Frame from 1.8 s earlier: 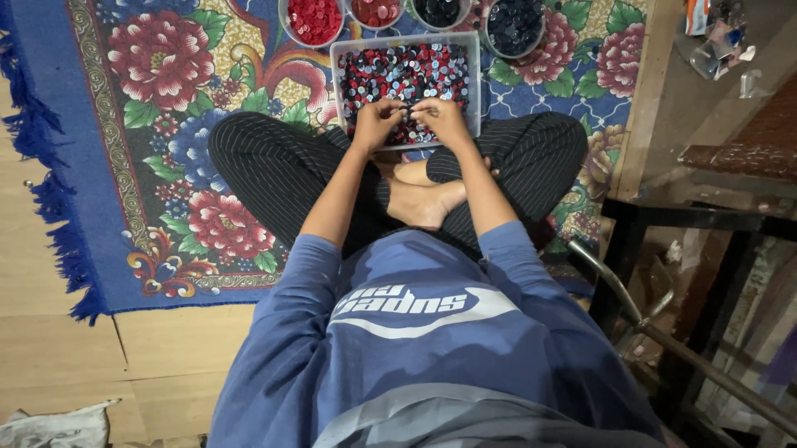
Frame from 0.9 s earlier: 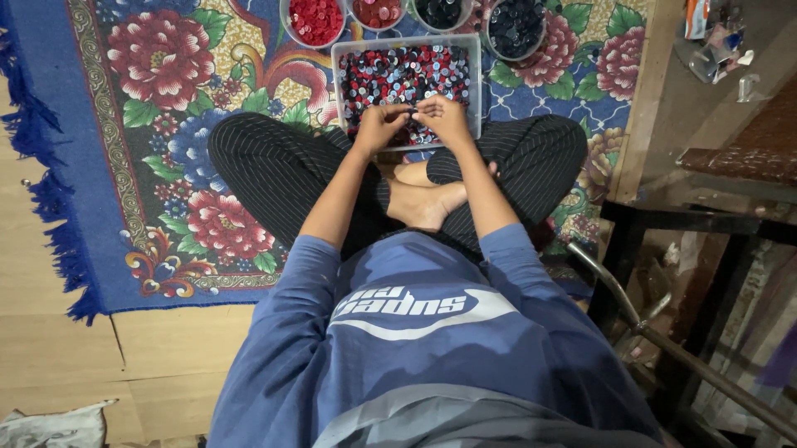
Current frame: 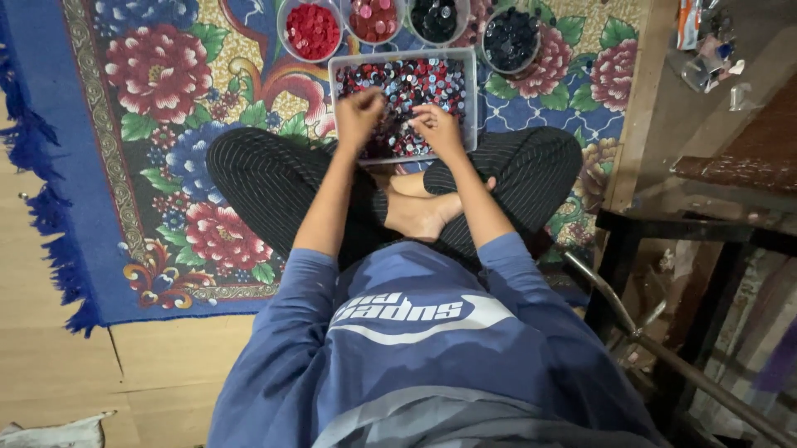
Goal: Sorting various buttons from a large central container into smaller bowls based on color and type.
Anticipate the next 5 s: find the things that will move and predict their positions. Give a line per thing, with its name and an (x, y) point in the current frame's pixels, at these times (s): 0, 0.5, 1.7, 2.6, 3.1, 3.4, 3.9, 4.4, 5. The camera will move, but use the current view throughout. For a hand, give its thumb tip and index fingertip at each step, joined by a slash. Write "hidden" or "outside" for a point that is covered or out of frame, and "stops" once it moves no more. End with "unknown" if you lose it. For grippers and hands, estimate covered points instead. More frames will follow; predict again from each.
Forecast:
left hand: (384, 100)/(383, 90) (352, 85)/(354, 62) (385, 96)/(381, 87) (302, 23)/(303, 10) (308, 21)/(304, 17) (381, 102)/(378, 98) (310, 14)/(303, 3) (316, 20)/(312, 16) (385, 116)/(383, 105)
right hand: (413, 122)/(414, 108) (422, 107)/(426, 95) (402, 110)/(398, 98) (393, 123)/(390, 114) (393, 123)/(390, 114) (399, 117)/(393, 112) (400, 119)/(394, 108) (401, 117)/(396, 107) (409, 115)/(404, 106)

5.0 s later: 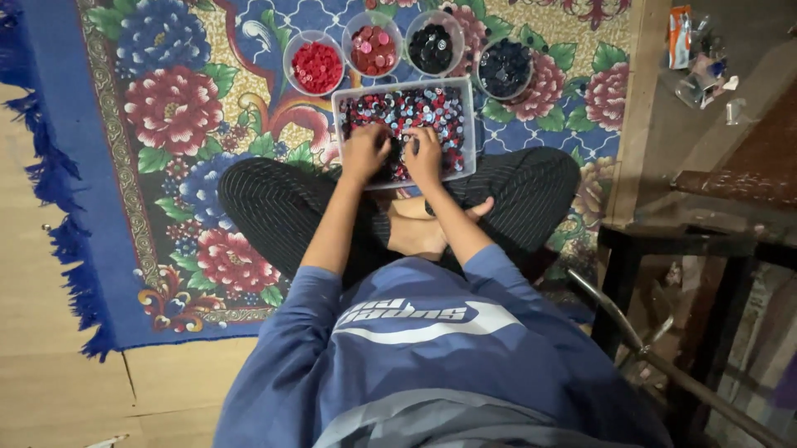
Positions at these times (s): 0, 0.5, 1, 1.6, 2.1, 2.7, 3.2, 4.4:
left hand: (389, 143)/(387, 132) (388, 148)/(388, 142) (389, 140)/(390, 133) (394, 140)/(396, 129) (397, 139)/(399, 132) (396, 141)/(396, 134) (382, 127)/(383, 121) (383, 139)/(382, 135)
right hand: (412, 141)/(407, 133) (397, 136)/(399, 121) stops

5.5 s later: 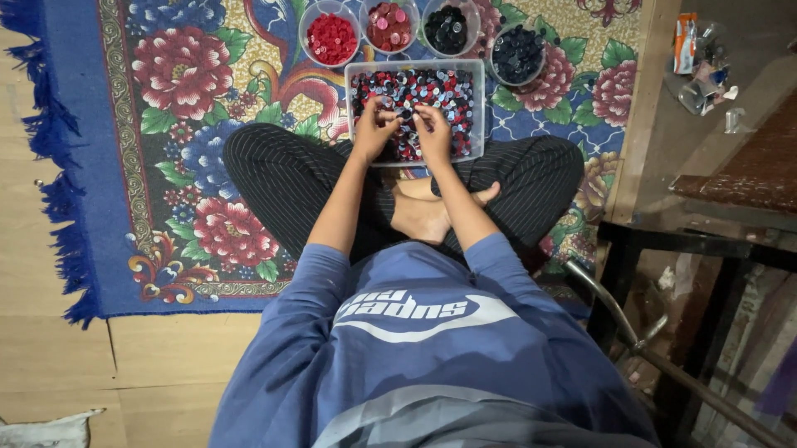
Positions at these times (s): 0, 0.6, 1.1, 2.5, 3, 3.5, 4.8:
left hand: (401, 122)/(391, 100) (401, 127)/(393, 110) (402, 127)/(402, 106) (382, 97)/(381, 80) (389, 114)/(391, 107) (396, 121)/(394, 115) (412, 126)/(410, 110)
right hand: (414, 116)/(415, 106) (406, 122)/(404, 113) (403, 119)/(407, 112) (469, 82)/(479, 62) (426, 113)/(432, 94) (426, 106)/(430, 102) (425, 118)/(429, 106)

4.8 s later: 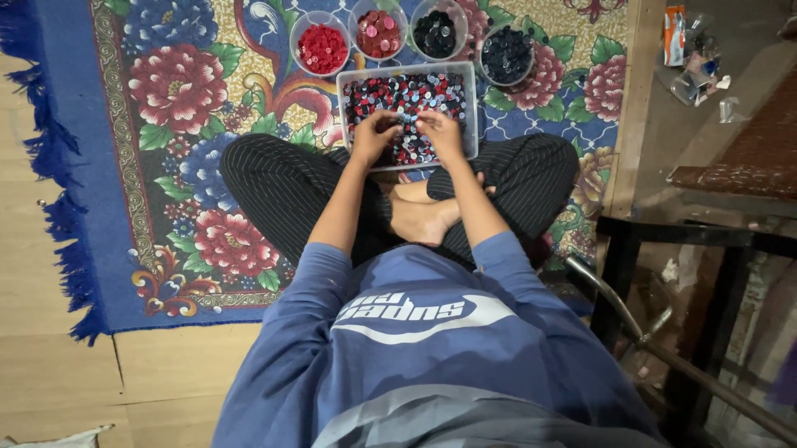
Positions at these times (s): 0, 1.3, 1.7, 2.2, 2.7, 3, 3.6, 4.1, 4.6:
left hand: (404, 132)/(401, 116) (333, 60)/(320, 50) (371, 90)/(370, 87) (378, 92)/(377, 86) (386, 116)/(382, 113) (380, 113)/(379, 108) (384, 117)/(382, 115) (338, 57)/(318, 38) (401, 147)/(382, 120)
right hand: (416, 123)/(420, 111) (420, 125)/(415, 114) (421, 125)/(418, 114) (419, 128)/(415, 117) (421, 124)/(419, 111) (432, 117)/(431, 107) (483, 70)/(497, 51) (417, 127)/(434, 91) (405, 152)/(410, 121)

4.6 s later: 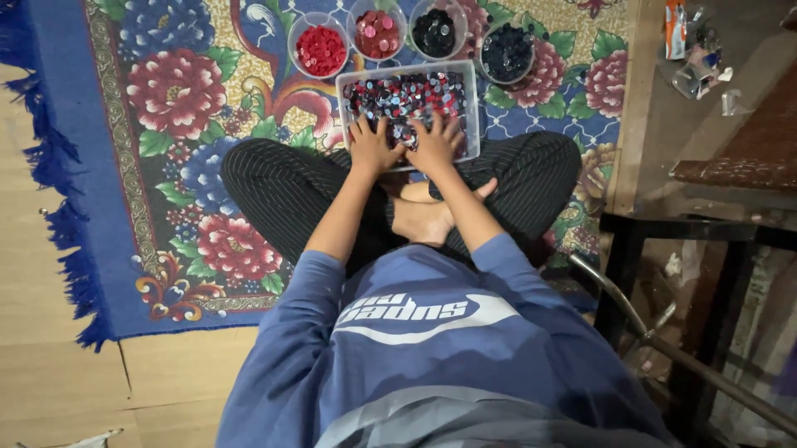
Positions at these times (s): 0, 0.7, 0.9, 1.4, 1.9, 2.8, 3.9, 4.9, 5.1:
left hand: (403, 148)/(384, 121) (402, 117)/(389, 85) (381, 111)/(379, 91) (391, 128)/(384, 111) (390, 128)/(385, 112) (402, 125)/(397, 113) (400, 132)/(395, 127) (404, 137)/(400, 129) (403, 138)/(400, 130)
right hand: (406, 153)/(412, 121) (409, 123)/(419, 106) (425, 115)/(430, 98) (413, 130)/(418, 119) (409, 129)/(410, 120) (412, 122)/(411, 115) (413, 122)/(415, 117) (406, 129)/(405, 125) (407, 130)/(405, 126)

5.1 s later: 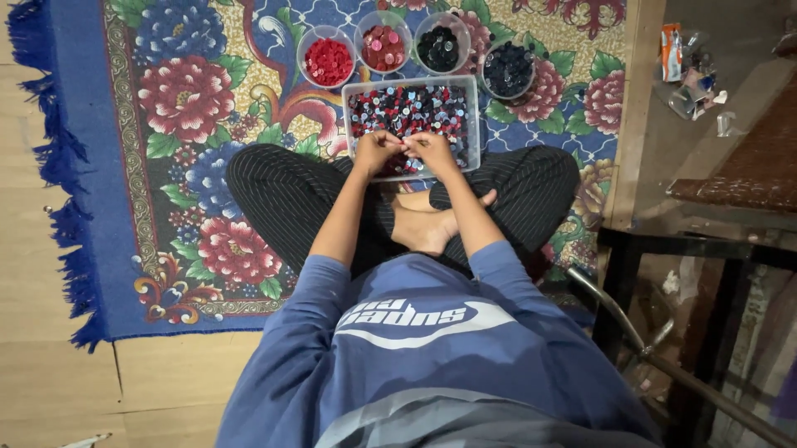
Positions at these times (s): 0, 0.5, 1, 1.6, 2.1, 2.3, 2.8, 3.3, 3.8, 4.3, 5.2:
left hand: (404, 149)/(400, 141) (405, 148)/(402, 141) (398, 133)/(395, 128) (387, 134)/(381, 114) (386, 137)/(383, 131) (382, 126)/(380, 122) (391, 131)/(385, 125) (390, 129)/(390, 121) (390, 130)/(388, 124) (391, 132)/(389, 126) (380, 116)/(380, 113)
right hand: (408, 141)/(406, 137) (408, 140)/(405, 140) (410, 133)/(411, 132) (424, 129)/(419, 128) (405, 151)/(407, 139) (407, 145)/(406, 140) (424, 132)/(421, 126) (421, 132)/(418, 125) (415, 133)/(414, 124) (417, 133)/(416, 123) (409, 133)/(406, 126)

